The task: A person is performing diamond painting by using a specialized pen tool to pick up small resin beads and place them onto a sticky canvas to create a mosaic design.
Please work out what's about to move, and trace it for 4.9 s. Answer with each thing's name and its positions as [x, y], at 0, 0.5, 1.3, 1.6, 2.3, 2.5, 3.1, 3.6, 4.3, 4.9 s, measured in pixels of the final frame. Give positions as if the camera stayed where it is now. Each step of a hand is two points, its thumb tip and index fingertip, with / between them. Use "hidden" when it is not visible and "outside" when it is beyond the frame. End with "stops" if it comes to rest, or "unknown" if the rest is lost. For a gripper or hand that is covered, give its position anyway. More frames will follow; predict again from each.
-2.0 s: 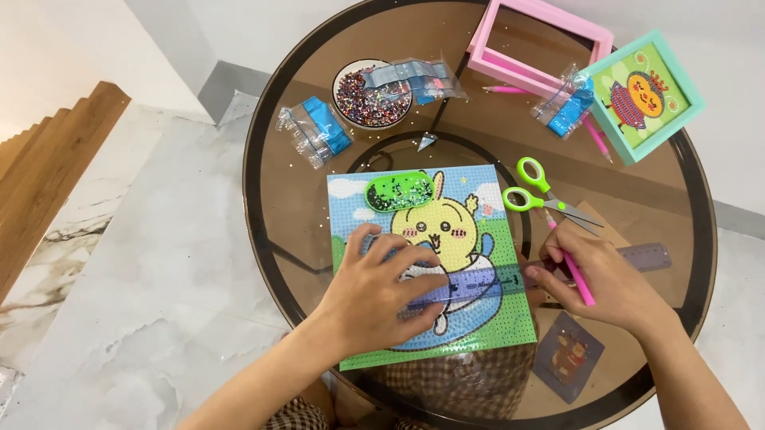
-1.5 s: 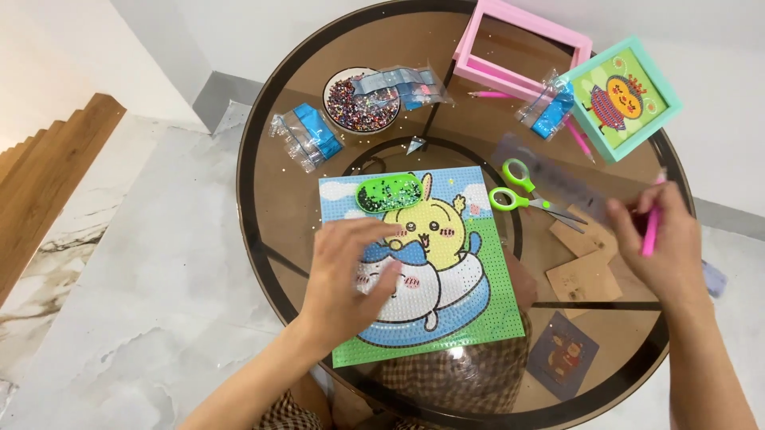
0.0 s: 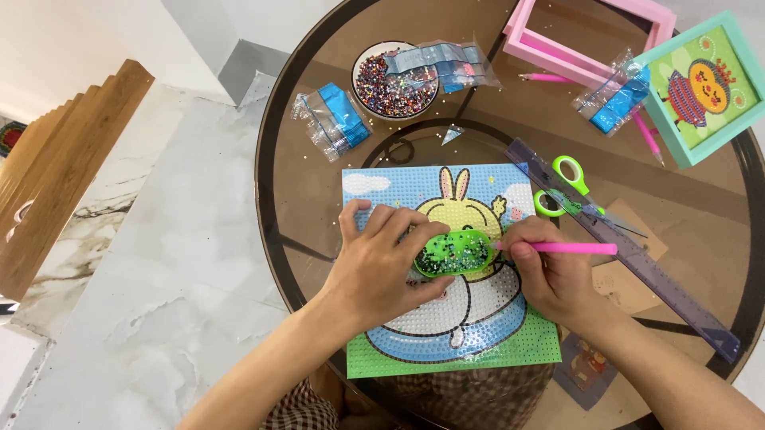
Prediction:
pink diamond painting pen: [557, 248] [551, 246] [537, 257] [535, 269] [538, 271] [540, 271] [534, 264] [530, 267] [528, 272] [522, 273]
left hand: [442, 269]/[443, 231] [444, 269]/[443, 230] [444, 271]/[440, 232] [441, 271]/[439, 233] [446, 268]/[457, 237] [447, 268]/[456, 240] [446, 271]/[443, 228] stops
right hand: [517, 241]/[499, 242] [512, 240]/[495, 247] [501, 251]/[486, 253] [494, 260]/[480, 259] [500, 262]/[484, 258] [501, 264]/[486, 259] [492, 255]/[482, 253] [490, 257]/[478, 254] stops

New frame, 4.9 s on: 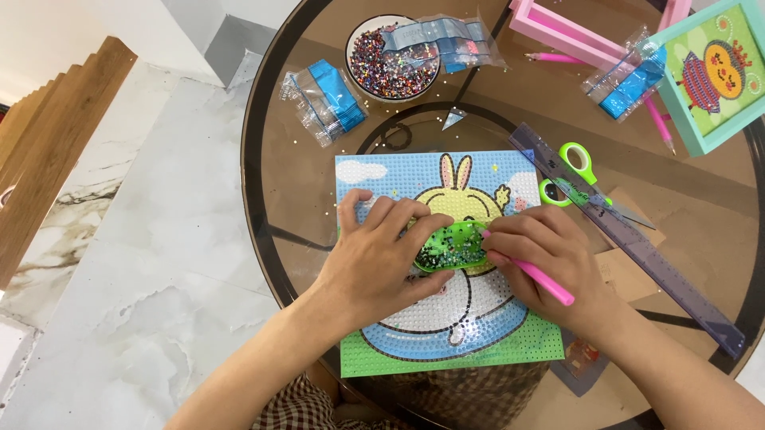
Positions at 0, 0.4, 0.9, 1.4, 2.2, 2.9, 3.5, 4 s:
pink diamond painting pen: [528, 268] [533, 271] [545, 258] [546, 265] [532, 281] [532, 286] [501, 294] [534, 292]
right hand: [489, 251]/[479, 248] [494, 251]/[483, 248] [503, 249]/[489, 247] [491, 258]/[485, 248] [479, 268]/[468, 263] [482, 271]/[470, 267] [458, 280]/[442, 274] [485, 285]/[465, 278]

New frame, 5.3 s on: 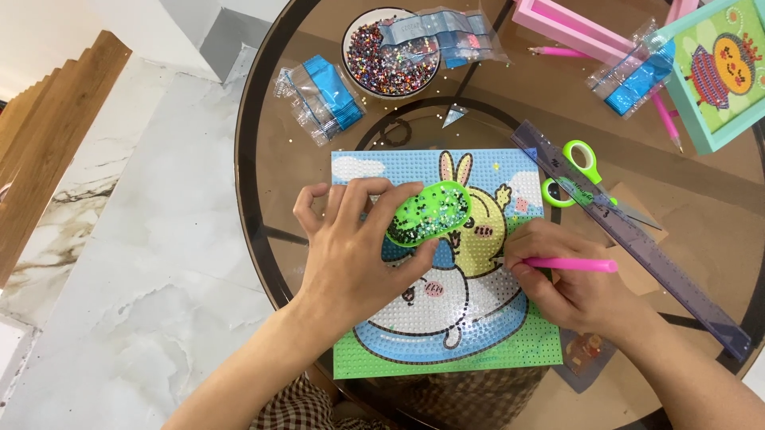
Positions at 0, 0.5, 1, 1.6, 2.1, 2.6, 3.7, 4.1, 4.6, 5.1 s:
green plastic bead tray: [428, 214] [423, 208] [411, 205] [409, 208] [412, 211] [449, 256] [446, 276] stops
pink diamond painting pen: [562, 264] [665, 202] [648, 200] [605, 259] [651, 185] [591, 233] [556, 297] stops
translucent purple ruler: [631, 239] [631, 239] [638, 230] [611, 247] [633, 201] [588, 229] [576, 221] stops
left hand: [432, 235]/[417, 188] [425, 230]/[410, 188] [418, 229]/[395, 177] [438, 287]/[467, 273] [424, 239]/[403, 183] [452, 283]/[450, 231] [445, 296]/[453, 250] stops
right hand: [521, 257]/[508, 269] [625, 179]/[599, 178] [600, 227]/[634, 216] [573, 278]/[547, 264] [605, 206]/[604, 172] [557, 249]/[536, 222] [501, 290]/[493, 288] stops

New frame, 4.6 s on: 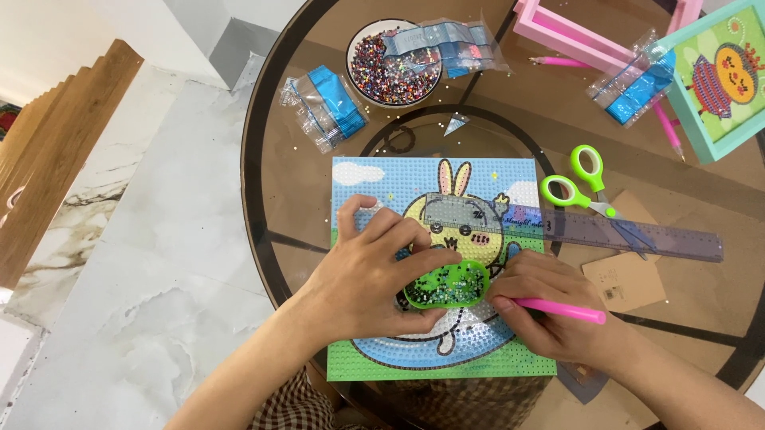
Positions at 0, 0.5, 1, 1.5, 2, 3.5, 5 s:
green plastic bead tray: [446, 284] [446, 285] [447, 286] [449, 286] [448, 284] [449, 285] [429, 259]
pink diamond painting pen: [547, 306] [546, 304] [552, 320] [515, 349] [513, 347] [509, 340] [559, 278]
left hand: [444, 305]/[452, 260] [443, 304]/[453, 259] [446, 306]/[457, 261] [445, 307]/[455, 262] [443, 307]/[456, 262] [440, 310]/[457, 261] [431, 283]/[430, 230]
right hand: [495, 298]/[489, 300] [497, 299]/[489, 297] [492, 313]/[482, 305] [456, 332]/[448, 318] [457, 330]/[447, 317] [451, 327]/[444, 311] [509, 283]/[504, 285]

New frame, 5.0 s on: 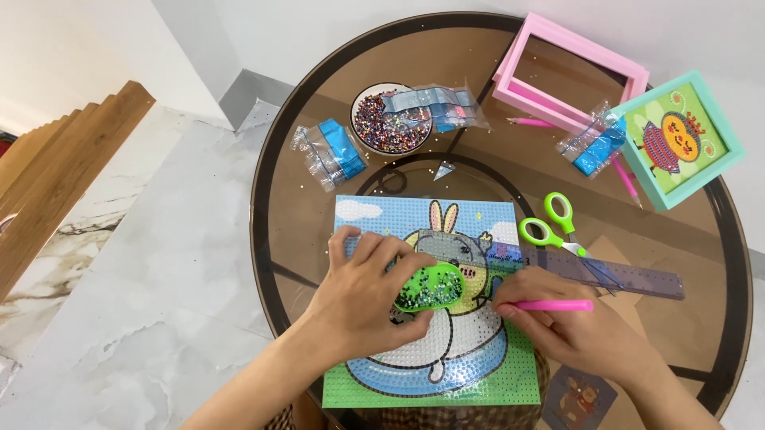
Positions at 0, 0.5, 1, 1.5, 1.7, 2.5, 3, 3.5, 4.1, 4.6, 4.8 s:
green plastic bead tray: [428, 288] [427, 285] [426, 286] [428, 287] [420, 278] [405, 263] [405, 263] [418, 267] [433, 287] [440, 292] [438, 295]
pink diamond painting pen: [544, 306] [537, 316] [533, 320] [623, 284] [611, 253] [597, 298] [633, 244] [575, 245] [580, 309] [490, 333] [488, 332]
translucent purple ruler: [551, 262] [551, 262] [551, 262] [551, 262] [552, 265] [563, 291] [581, 235] [580, 235] [585, 244] stops
left hand: [430, 311]/[429, 262] [430, 309]/[426, 261] [430, 309]/[427, 258] [429, 309]/[427, 262] [425, 307]/[417, 253] [434, 302]/[420, 231] [425, 284]/[405, 223] [425, 289]/[417, 243] [432, 311]/[426, 265] [433, 316]/[435, 270] [435, 316]/[434, 271]
right hand: [500, 310]/[496, 313] [494, 320]/[486, 319] [490, 327]/[481, 318] [564, 279]/[540, 269] [568, 270]/[577, 254] [566, 314]/[541, 297] [600, 261]/[590, 232] [577, 258]/[571, 235] [537, 315]/[523, 294] [459, 330]/[445, 316] [458, 331]/[445, 314]

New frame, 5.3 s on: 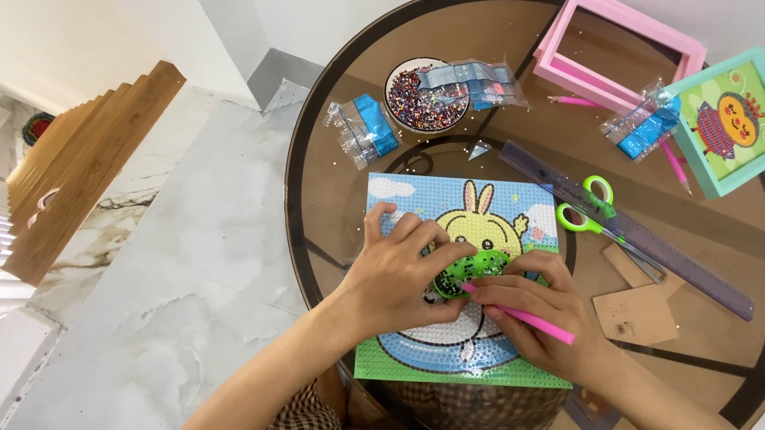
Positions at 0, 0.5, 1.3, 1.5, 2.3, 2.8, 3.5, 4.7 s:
green plastic bead tray: [471, 274] [471, 273] [461, 250] [460, 249] [459, 250] [454, 237] [451, 231] [471, 257]
pink diamond painting pen: [519, 313] [525, 313] [576, 298] [572, 296] [564, 295] [683, 188] [670, 248] [684, 214]
translucent purple ruler: [625, 229] [625, 229] [625, 229] [625, 229] [625, 229] [625, 229] [608, 262] [617, 210]
left hand: [464, 297]/[469, 251] [463, 297]/[468, 250] [457, 276]/[456, 229] [457, 275]/[455, 228] [456, 277]/[455, 228] [447, 260]/[445, 217] [447, 247]/[454, 209] [467, 280]/[459, 233]
right hand: [488, 310]/[475, 292] [492, 310]/[480, 293] [546, 294]/[531, 298] [542, 292]/[529, 297] [534, 292]/[521, 295] [678, 209]/[658, 226] [635, 288]/[616, 249] [660, 219]/[639, 239]

